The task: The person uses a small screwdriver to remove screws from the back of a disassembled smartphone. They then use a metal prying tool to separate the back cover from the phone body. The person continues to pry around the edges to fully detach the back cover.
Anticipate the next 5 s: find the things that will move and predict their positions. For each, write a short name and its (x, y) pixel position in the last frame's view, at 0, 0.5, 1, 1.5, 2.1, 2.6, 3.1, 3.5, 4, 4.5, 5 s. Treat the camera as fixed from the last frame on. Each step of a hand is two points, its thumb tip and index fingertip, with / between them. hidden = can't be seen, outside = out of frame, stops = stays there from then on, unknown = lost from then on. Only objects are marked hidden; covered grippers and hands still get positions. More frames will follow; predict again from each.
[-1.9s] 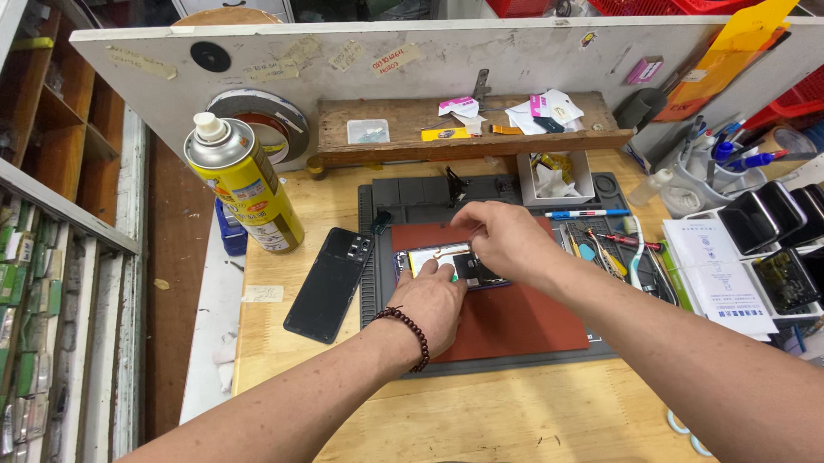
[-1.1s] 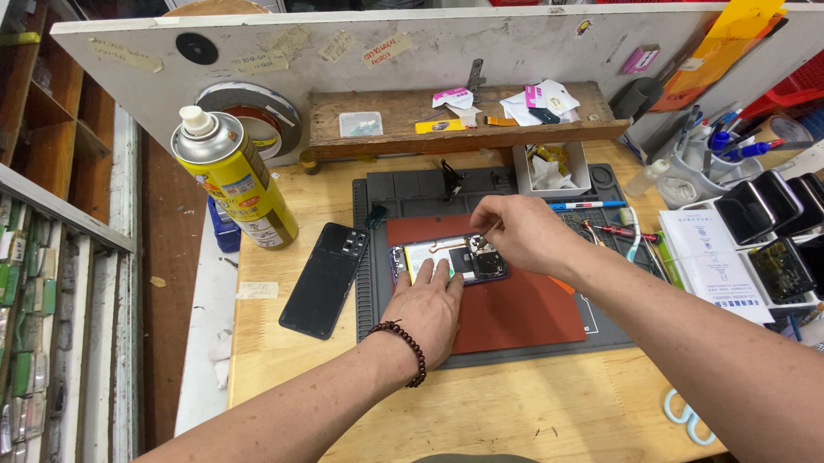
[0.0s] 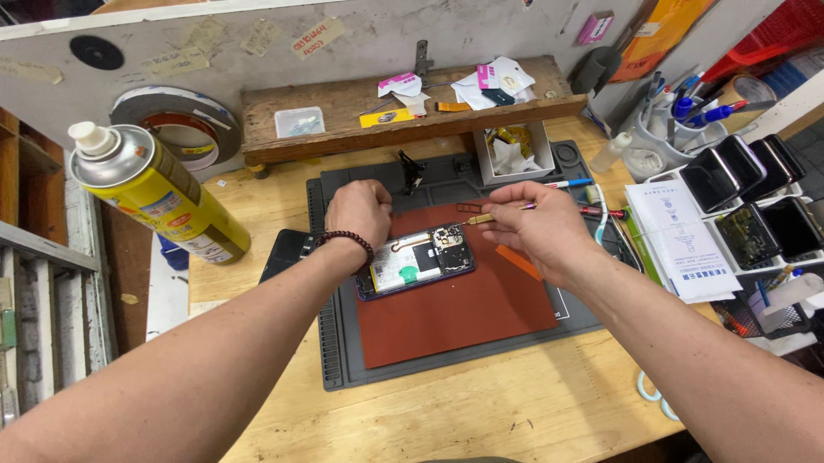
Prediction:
small brass screwdriver: (489, 217) (497, 218) (488, 212) (466, 213) (467, 211) (468, 209) (469, 210) (482, 198) (463, 213) (486, 215) (470, 214)
left hand: (385, 207)/(388, 203) (378, 211)/(382, 209) (429, 289)/(406, 246) (428, 287)/(409, 243) (429, 288)/(409, 235) (430, 286)/(409, 237) (430, 287)/(408, 238) (429, 287)/(405, 236) (411, 235)/(413, 237) (379, 209)/(386, 202) (429, 289)/(409, 233)
right hand: (494, 208)/(493, 201) (492, 213)/(490, 202) (485, 206)/(485, 191) (456, 196)/(472, 196) (454, 200)/(472, 192) (466, 191)/(458, 188) (469, 197)/(465, 191) (485, 197)/(484, 189) (467, 205)/(464, 199) (487, 207)/(484, 201) (463, 209)/(460, 203)

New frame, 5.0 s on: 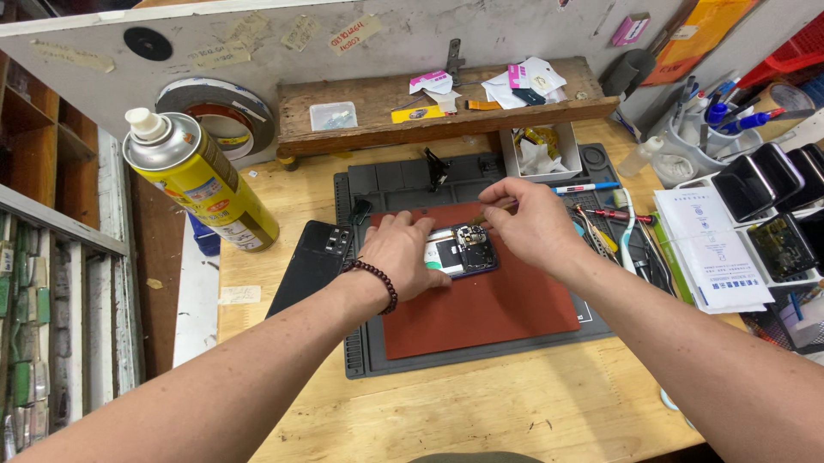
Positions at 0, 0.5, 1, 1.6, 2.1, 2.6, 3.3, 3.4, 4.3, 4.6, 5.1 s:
small brass screwdriver: (492, 215) (489, 214) (464, 233) (462, 232) (463, 235) (463, 233) (493, 208) (491, 211) (526, 226) (517, 231) (517, 235)
left hand: (447, 287)/(429, 230) (445, 291)/(429, 244) (443, 289)/(426, 247) (445, 287)/(428, 248) (446, 287)/(429, 244) (447, 286)/(428, 248) (451, 239)/(444, 220) (454, 237)/(450, 225) (415, 217)/(416, 210) (447, 287)/(425, 239) (449, 287)/(426, 241)
right hand: (485, 209)/(482, 203) (485, 212)/(482, 204) (461, 205)/(456, 189) (461, 201)/(463, 201) (461, 198)/(447, 193) (463, 207)/(455, 197) (490, 207)/(487, 188) (490, 211)/(486, 193) (524, 218)/(524, 206) (515, 226)/(514, 213) (514, 230)/(515, 217)

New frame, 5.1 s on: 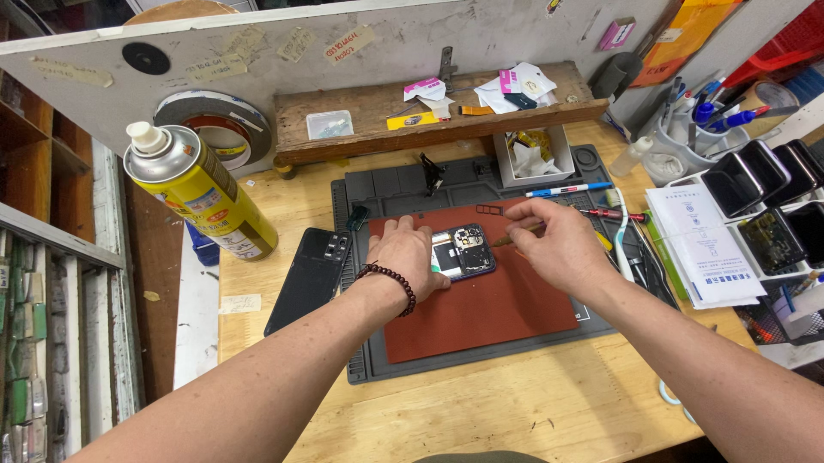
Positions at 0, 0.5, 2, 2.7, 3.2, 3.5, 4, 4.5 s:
small brass screwdriver: (514, 237) hidden (510, 228) (492, 248) (471, 248) (462, 239) stops
right hand: (511, 232)/(511, 219) (486, 222)/(484, 213) (509, 220)/(506, 213) (490, 244)/(487, 237) (470, 228)/(474, 223) (468, 256)/(467, 232) (463, 246)/(458, 234) (469, 246)/(453, 238)

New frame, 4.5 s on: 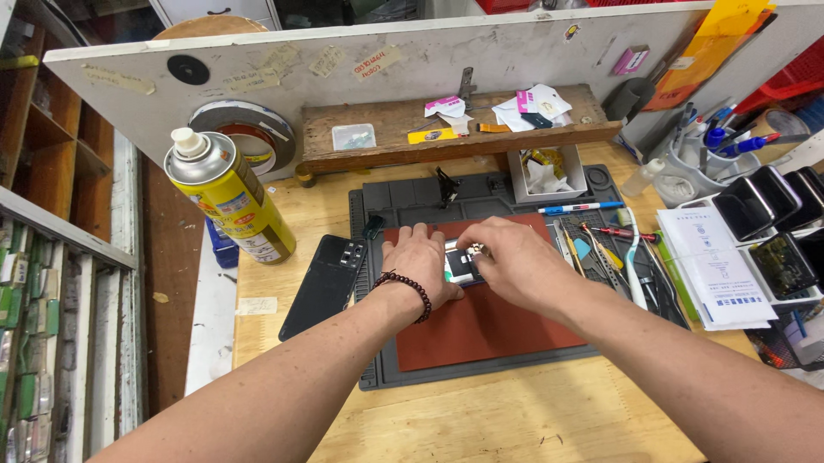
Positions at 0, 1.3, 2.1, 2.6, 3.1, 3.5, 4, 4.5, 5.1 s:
small brass screwdriver: (475, 250) (503, 255) (505, 255) (534, 254) (534, 256) (526, 262) (511, 255) (495, 248) (504, 255)
left hand: (461, 299)/(437, 249) (466, 284)/(467, 268) (476, 283)/(467, 275) (407, 216)/(420, 209) (410, 216)/(410, 208) (464, 291)/(443, 242) stops
right hand: (481, 259)/(465, 251) (502, 256)/(497, 249) (497, 253)/(494, 245) (535, 248)/(531, 239) (534, 253)/(528, 241) (530, 260)/(525, 247) (495, 242)/(506, 239) (502, 251)/(475, 239) (503, 247)/(505, 241)

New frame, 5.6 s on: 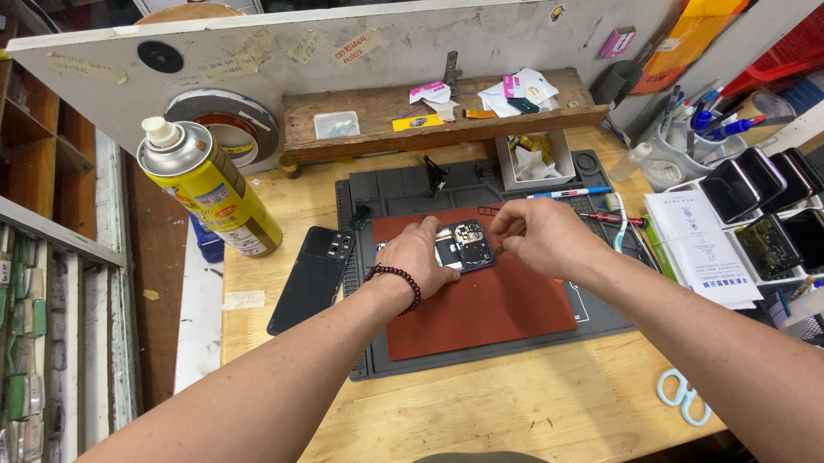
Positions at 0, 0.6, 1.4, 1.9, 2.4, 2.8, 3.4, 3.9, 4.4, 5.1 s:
small brass screwdriver: (501, 248) (503, 250) (486, 243) (474, 238) (470, 240) (468, 242) (511, 243) (515, 247) (514, 237) (516, 244)
right hand: (504, 242)/(498, 235) (504, 244)/(504, 236) (484, 248)/(499, 244) (476, 243)/(463, 226) (476, 244)/(486, 229) (480, 241)/(472, 236) (512, 236)/(507, 232) (517, 240)/(512, 233) (519, 230)/(514, 224) (523, 239)/(524, 228)

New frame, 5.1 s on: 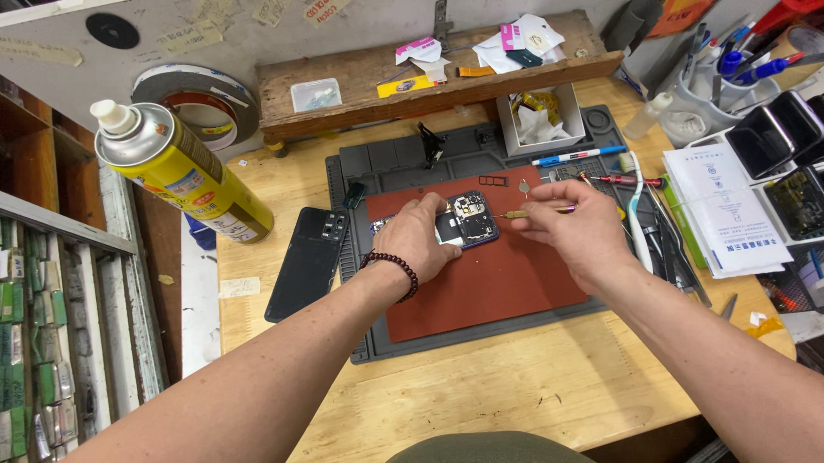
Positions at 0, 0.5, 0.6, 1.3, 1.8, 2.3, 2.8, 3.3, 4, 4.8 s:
small brass screwdriver: (523, 213) (513, 208) (511, 208) (500, 205) (504, 199) (515, 196) (533, 212) (529, 223) (525, 223) (512, 197)
left hand: (458, 255)/(440, 210) (458, 255)/(440, 210) (458, 257)/(441, 211) (466, 254)/(447, 207) (467, 254)/(449, 209) (465, 253)/(448, 205) (459, 257)/(435, 202) (449, 260)/(429, 204) (448, 261)/(423, 204) (452, 260)/(429, 202)
right hand: (530, 208)/(531, 195) (514, 200)/(516, 199) (496, 199)/(508, 200) (499, 184)/(497, 178) (505, 197)/(477, 185) (521, 194)/(511, 183) (549, 201)/(546, 196) (551, 214)/(545, 210) (548, 214)/(539, 209) (523, 185)/(522, 178)

